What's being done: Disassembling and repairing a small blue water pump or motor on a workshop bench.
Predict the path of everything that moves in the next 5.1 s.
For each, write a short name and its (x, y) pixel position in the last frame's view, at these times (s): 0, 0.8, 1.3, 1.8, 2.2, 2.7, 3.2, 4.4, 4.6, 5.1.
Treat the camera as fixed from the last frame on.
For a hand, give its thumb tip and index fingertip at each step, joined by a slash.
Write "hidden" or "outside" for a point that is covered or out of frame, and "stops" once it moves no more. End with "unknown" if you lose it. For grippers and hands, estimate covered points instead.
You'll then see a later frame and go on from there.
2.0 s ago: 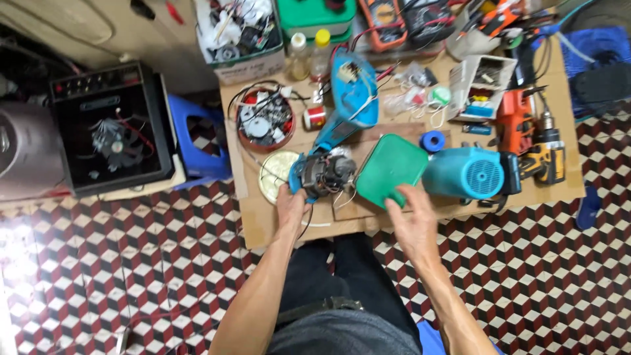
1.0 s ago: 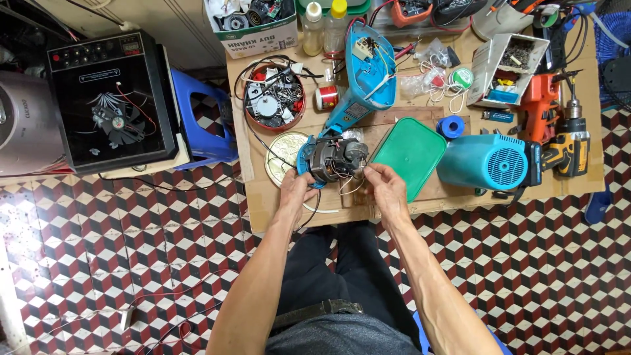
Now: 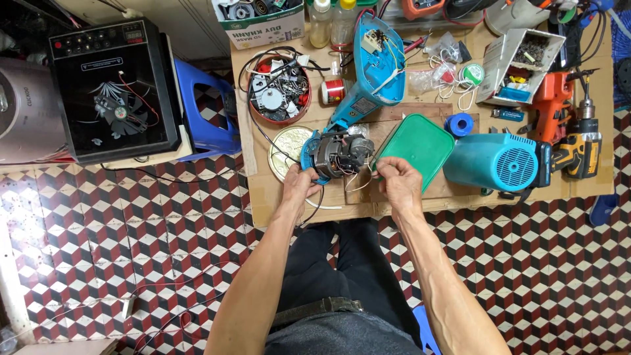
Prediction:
right hand: (379, 164)/(377, 164) (346, 145)/(354, 135) (347, 133)/(350, 130) (351, 130)/(352, 126) (343, 133)/(345, 131) (348, 131)/(349, 128) (363, 147)/(366, 129) (359, 185)/(357, 183) (356, 188)/(352, 187) (358, 185)/(357, 183)

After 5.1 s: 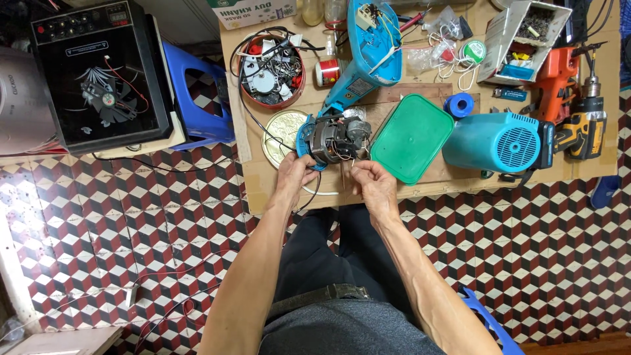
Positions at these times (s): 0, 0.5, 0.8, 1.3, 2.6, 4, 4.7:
right hand: (353, 170)/(352, 167) (357, 160)/(352, 161) (353, 160)/(351, 165) (340, 167)/(343, 158) (333, 178)/(340, 162) (345, 184)/(347, 174) (345, 184)/(346, 173)

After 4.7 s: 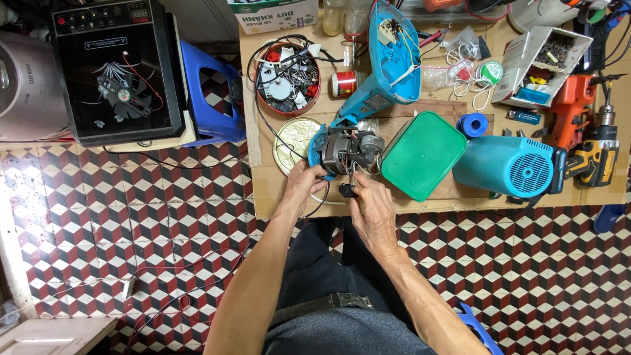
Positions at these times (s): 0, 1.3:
right hand: (354, 199)/(356, 188) (369, 176)/(364, 177)

